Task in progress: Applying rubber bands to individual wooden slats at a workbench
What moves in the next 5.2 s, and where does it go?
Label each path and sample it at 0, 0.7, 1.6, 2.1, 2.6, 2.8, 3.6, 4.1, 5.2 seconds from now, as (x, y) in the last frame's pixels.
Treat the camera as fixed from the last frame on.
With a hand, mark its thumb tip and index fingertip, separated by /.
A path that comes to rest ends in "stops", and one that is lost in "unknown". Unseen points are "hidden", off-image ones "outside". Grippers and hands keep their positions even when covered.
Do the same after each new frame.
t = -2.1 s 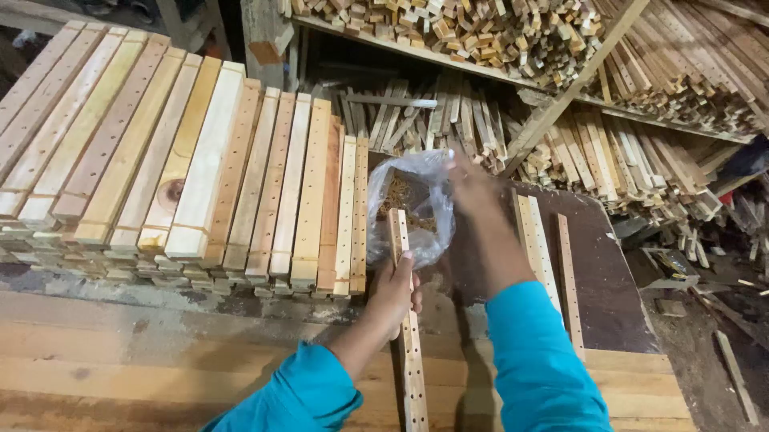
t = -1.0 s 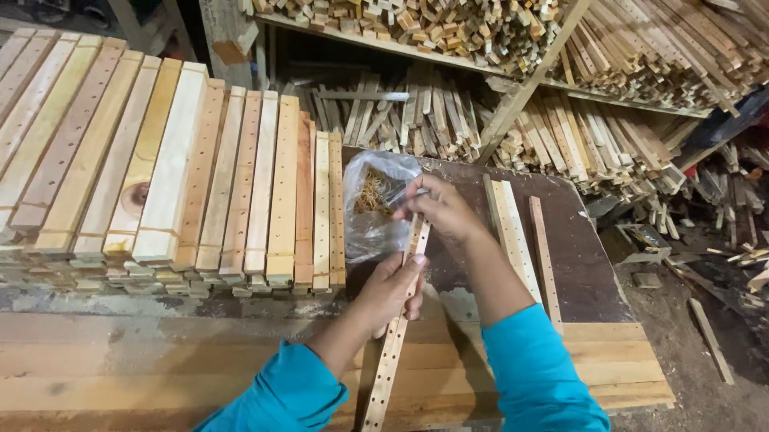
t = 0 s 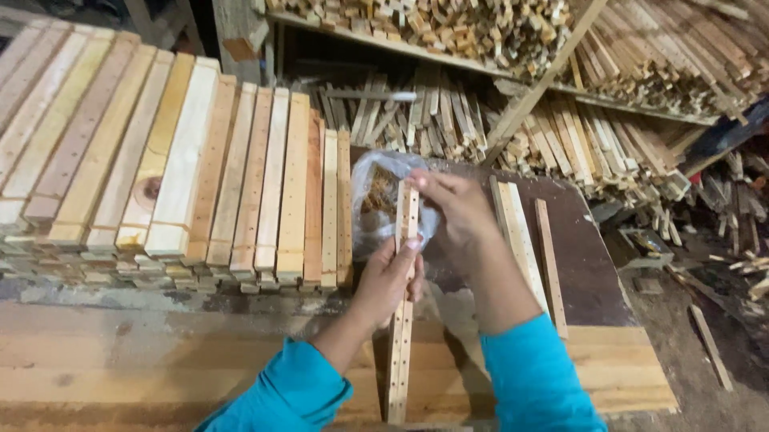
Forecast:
pair of tan drilled wooden slats: (402, 302) (406, 316) (405, 313) (403, 312) (462, 232) (418, 254) (391, 318) (393, 322) (393, 335)
thin tan rubber band: (411, 190) (419, 210) (416, 204) (421, 204) (527, 238) (498, 296) hidden hidden hidden
left hand: (416, 234)/(422, 252) (426, 249)/(433, 252) (422, 248)/(428, 251) (424, 246)/(431, 248) (363, 211)/(410, 210) (374, 219)/(394, 213) (381, 224)/(387, 237) (390, 231)/(391, 244) (394, 233)/(408, 256)
right hand: (405, 188)/(406, 179) (417, 199)/(403, 197) (428, 193)/(413, 185) (419, 202)/(412, 182) (558, 241)/(550, 239) (507, 307)/(510, 299) (398, 217)/(397, 209) (442, 171)/(442, 173) (390, 206)/(385, 211)

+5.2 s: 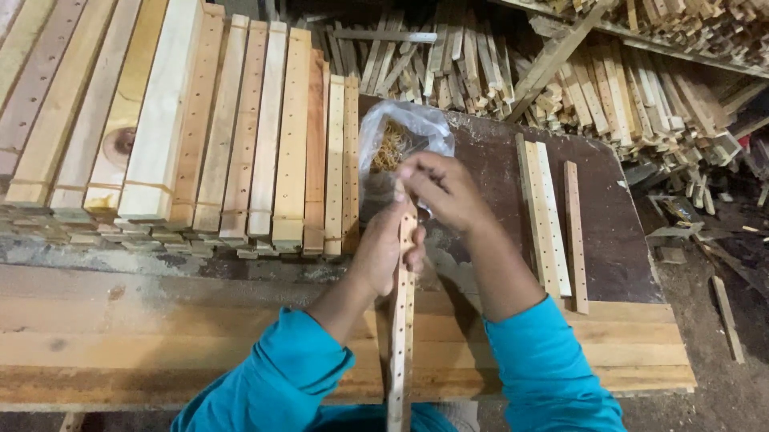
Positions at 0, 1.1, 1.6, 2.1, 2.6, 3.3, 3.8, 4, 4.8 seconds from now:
pair of tan drilled wooden slats: (402, 314) (411, 302) (426, 276) (432, 250) (347, 167) (215, 114) (209, 100) (220, 101) (215, 103)
thin tan rubber band: hidden (409, 413) (400, 381) (404, 356) (321, 274) hidden hidden hidden hidden
thin tan rubber band: (405, 190) (412, 180) (436, 160) (462, 139) (390, 27) hidden hidden hidden hidden
left hand: (408, 202)/(423, 227) (416, 206)/(426, 209) (444, 230)/(450, 233) (444, 224)/(448, 222) (332, 292)/(308, 244) (208, 195)/(193, 195) (222, 203)/(206, 197) (194, 197)/(190, 208) (202, 194)/(192, 192)
right hand: (404, 171)/(398, 176) (399, 174)/(400, 164) (451, 159)/(443, 145) (444, 184)/(450, 211) (358, 86)/(370, 73) (198, 44)/(234, 68) (437, 159)/(438, 154) (423, 194)/(425, 187) (256, 143)/(247, 110)

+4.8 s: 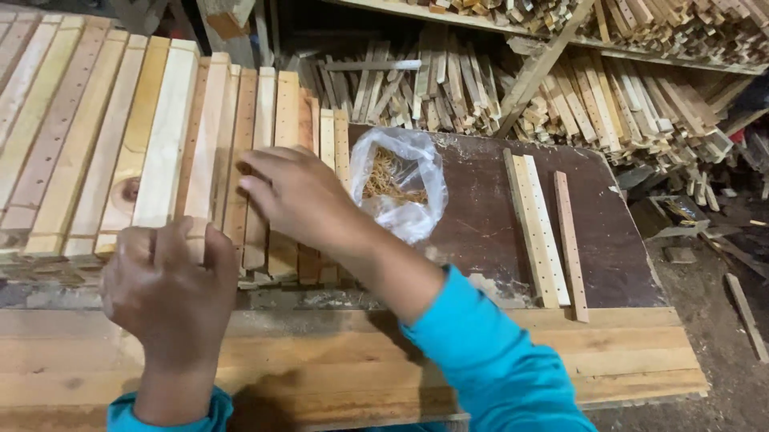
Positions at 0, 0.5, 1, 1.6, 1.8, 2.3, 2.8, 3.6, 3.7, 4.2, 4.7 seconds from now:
pair of tan drilled wooden slats: (209, 146) (194, 149) (207, 142) (191, 144) (197, 146) (218, 148) (209, 155) stops
pinkish drilled wooden slat: (571, 246) (571, 246) (571, 246) (571, 246) (571, 246) (571, 246) (571, 246) (571, 238) (565, 226) (476, 250) (468, 231)
left hand: (198, 231)/(190, 229) (199, 224)/(189, 226) (228, 225)/(209, 224) (181, 223)/(185, 236) (217, 229)/(173, 220) (225, 239)/(194, 229) (270, 259)/(244, 241) (512, 283)/(505, 275) (505, 268)/(499, 262) (481, 261)/(482, 260) (467, 239)/(473, 240)
right hand: (245, 181)/(237, 151) (189, 173)/(195, 146) (176, 174)/(204, 137) (157, 178)/(187, 133) (163, 172)/(195, 128) (223, 196)/(235, 164) (292, 181)/(295, 150) (576, 273)/(583, 281) (552, 274)/(566, 289) (549, 275)/(556, 278) (561, 262)/(566, 259)

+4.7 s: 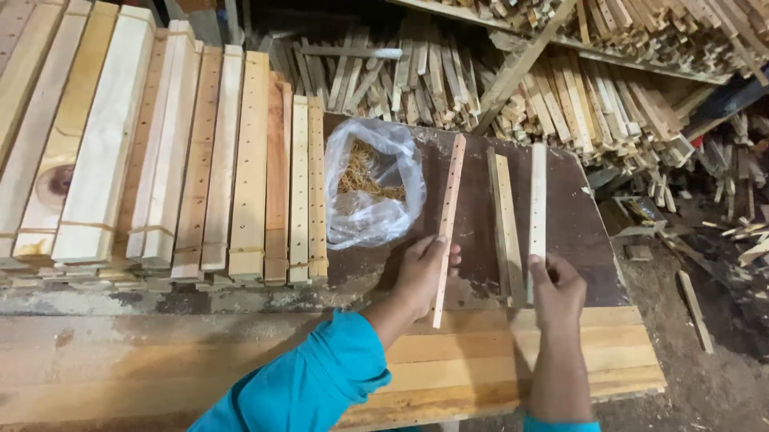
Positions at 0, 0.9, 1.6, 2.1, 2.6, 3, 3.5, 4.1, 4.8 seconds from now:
pinkish drilled wooden slat: (447, 230) (398, 235) (401, 240) (396, 212) (387, 233) (382, 247) (376, 251) (357, 276) (359, 276)
white drilled wooden slat: (537, 222) (410, 242) (416, 241) (405, 213) (397, 234) (390, 249) (385, 252) (365, 276) (366, 276)
left hand: (445, 239)/(451, 239) (407, 204)/(420, 208) (411, 213)/(419, 216) (410, 215)/(424, 222) (395, 206)/(412, 223) (386, 196)/(402, 203) (376, 199)/(395, 211) (353, 216)/(368, 228) (384, 227)/(369, 223)
right hand: (537, 263)/(541, 260) (411, 313)/(412, 272) (411, 312)/(427, 277) (415, 315)/(416, 294) (401, 324)/(400, 289) (397, 340)/(393, 301) (396, 324)/(382, 328) (393, 189)/(393, 191) (388, 223)/(382, 218)

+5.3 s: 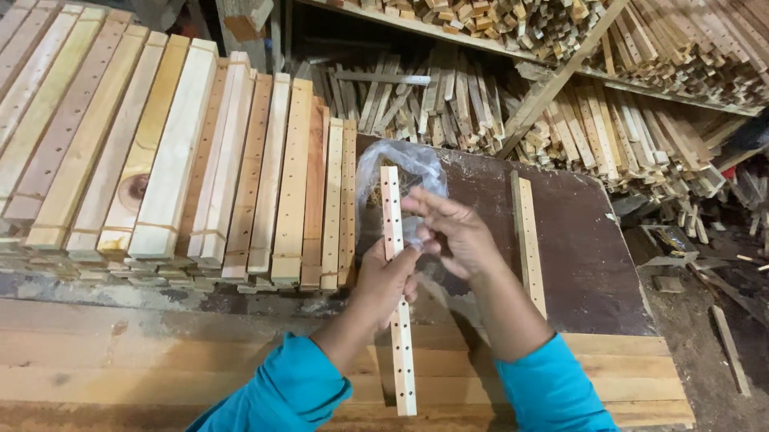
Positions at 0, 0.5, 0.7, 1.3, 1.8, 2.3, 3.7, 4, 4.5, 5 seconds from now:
pinkish drilled wooden slat: (392, 292) (393, 305) (393, 312) (401, 298) (403, 303) (405, 317) (394, 300) (397, 298) (400, 309) (398, 312)
white drilled wooden slat: (400, 292) (399, 305) (398, 313) (407, 299) (409, 303) (411, 317) (387, 300) (389, 298) (392, 309) (389, 312)
thin tan rubber band: (419, 228) (422, 193) (430, 208) (437, 191) (431, 191) (445, 208) (408, 405) (415, 404) (383, 423) (373, 430)
thin tan rubber band: hidden hidden hidden hidden hidden hidden (416, 213) (416, 248) (424, 196) (417, 196)
left hand: (424, 240)/(415, 247) (416, 242)/(422, 266) (424, 246)/(428, 269) (414, 236)/(424, 259) (425, 245)/(429, 279) (435, 257)/(442, 278) (407, 241)/(390, 237) (404, 245)/(392, 238) (414, 243)/(416, 252) (410, 240)/(419, 259)
right hand: (425, 220)/(414, 186) (422, 188)/(414, 182) (434, 193)/(416, 190) (488, 187)/(478, 178) (425, 180)/(428, 173) (448, 198)/(436, 188) (414, 220)/(409, 215) (421, 242)/(420, 249) (417, 202)/(422, 181) (430, 180)/(434, 219)

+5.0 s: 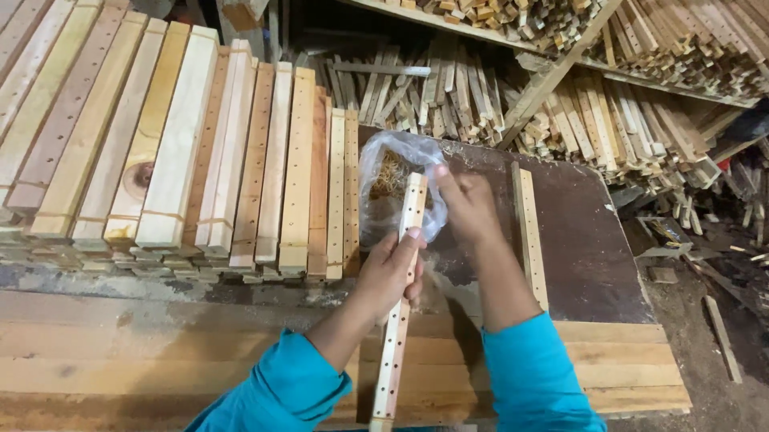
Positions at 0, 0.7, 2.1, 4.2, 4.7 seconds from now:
pinkish drilled wooden slat: (404, 302) (410, 300) (408, 245) hidden hidden
white drilled wooden slat: (395, 302) (401, 300) (404, 240) hidden hidden
thin tan rubber band: (381, 419) (397, 414) hidden hidden hidden
thin tan rubber band: (422, 186) (412, 184) (372, 133) hidden hidden
left hand: (416, 230)/(424, 249) (419, 226)/(426, 259) (391, 225)/(379, 200) unknown
right hand: (435, 170)/(438, 209) (418, 171)/(421, 164) (404, 247)/(397, 231) (421, 101)/(462, 84) (439, 109)/(452, 79)

